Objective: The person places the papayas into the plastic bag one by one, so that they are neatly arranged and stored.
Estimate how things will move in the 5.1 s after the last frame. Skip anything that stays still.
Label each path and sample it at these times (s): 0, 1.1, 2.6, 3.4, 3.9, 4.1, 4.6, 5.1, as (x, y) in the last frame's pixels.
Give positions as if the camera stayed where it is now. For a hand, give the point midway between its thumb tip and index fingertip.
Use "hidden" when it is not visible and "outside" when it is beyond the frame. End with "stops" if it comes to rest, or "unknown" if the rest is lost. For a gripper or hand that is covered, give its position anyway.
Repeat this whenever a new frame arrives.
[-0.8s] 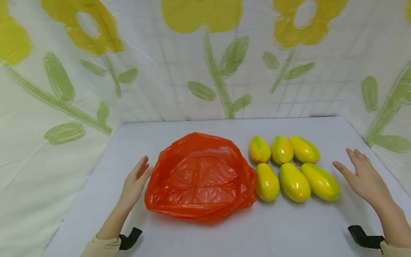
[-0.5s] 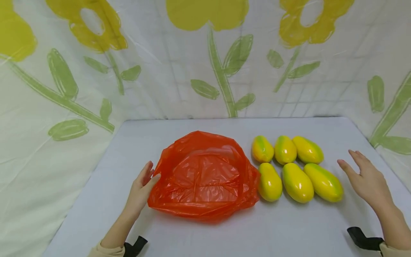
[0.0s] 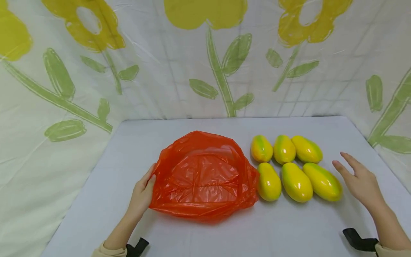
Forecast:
yellow papaya: (323, 181) (323, 181) (327, 181) (327, 176) (322, 175) (319, 174) (310, 170) (300, 164)
right hand: (337, 157) (321, 165) (326, 165) (327, 161) (323, 160) (319, 158) (310, 156) (298, 149)

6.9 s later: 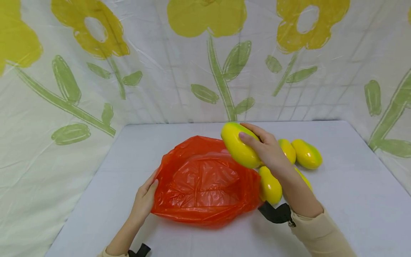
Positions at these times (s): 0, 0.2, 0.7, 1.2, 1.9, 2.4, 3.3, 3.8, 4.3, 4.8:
yellow papaya: (241, 144) (231, 143) (204, 148) (193, 158) (190, 168) (184, 171) (180, 171) stops
right hand: (237, 128) (227, 127) (200, 132) (191, 144) (191, 154) (185, 160) (180, 159) (180, 156) (179, 157) (187, 157)

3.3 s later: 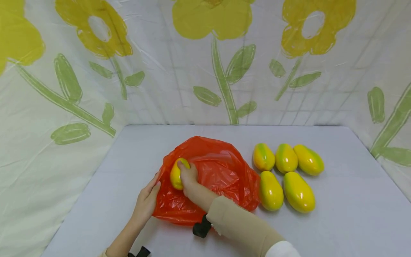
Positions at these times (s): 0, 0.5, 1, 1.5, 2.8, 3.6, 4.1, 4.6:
right hand: (181, 161) (180, 158) (180, 159) (188, 159) (204, 174) (220, 181) (231, 178) (245, 177)

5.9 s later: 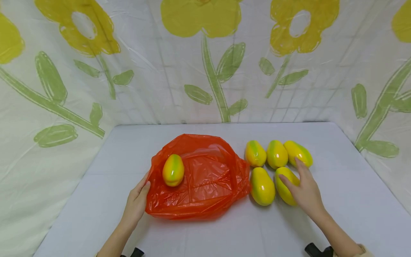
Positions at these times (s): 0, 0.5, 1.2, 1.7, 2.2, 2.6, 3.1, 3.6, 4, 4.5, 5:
yellow papaya: (288, 186) (288, 186) (289, 187) (289, 187) (291, 186) (293, 185) (292, 183) (286, 181) (280, 179) (270, 177) (257, 174)
right hand: (286, 166) (289, 171) (286, 175) (286, 175) unknown

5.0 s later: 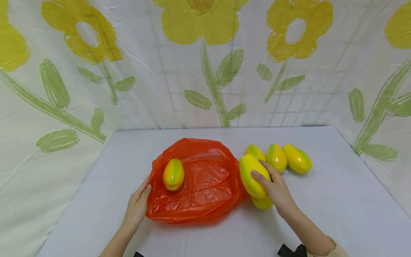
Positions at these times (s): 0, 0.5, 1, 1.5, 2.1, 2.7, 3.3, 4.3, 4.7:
yellow papaya: (255, 176) (232, 176) (219, 168) (205, 161) (197, 158) (197, 156) (196, 163) (193, 171) (193, 171)
right hand: (254, 166) (230, 165) (215, 157) (202, 152) (193, 148) (194, 148) (193, 155) (189, 161) (189, 162)

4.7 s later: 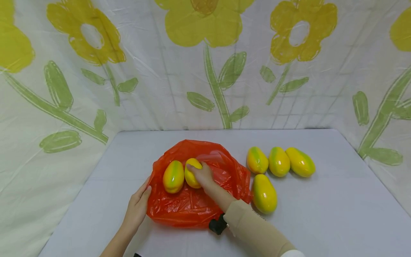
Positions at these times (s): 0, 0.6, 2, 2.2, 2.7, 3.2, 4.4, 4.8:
right hand: (191, 164) (190, 164) (199, 158) (201, 158) (201, 157) (201, 161) (220, 189) (231, 194)

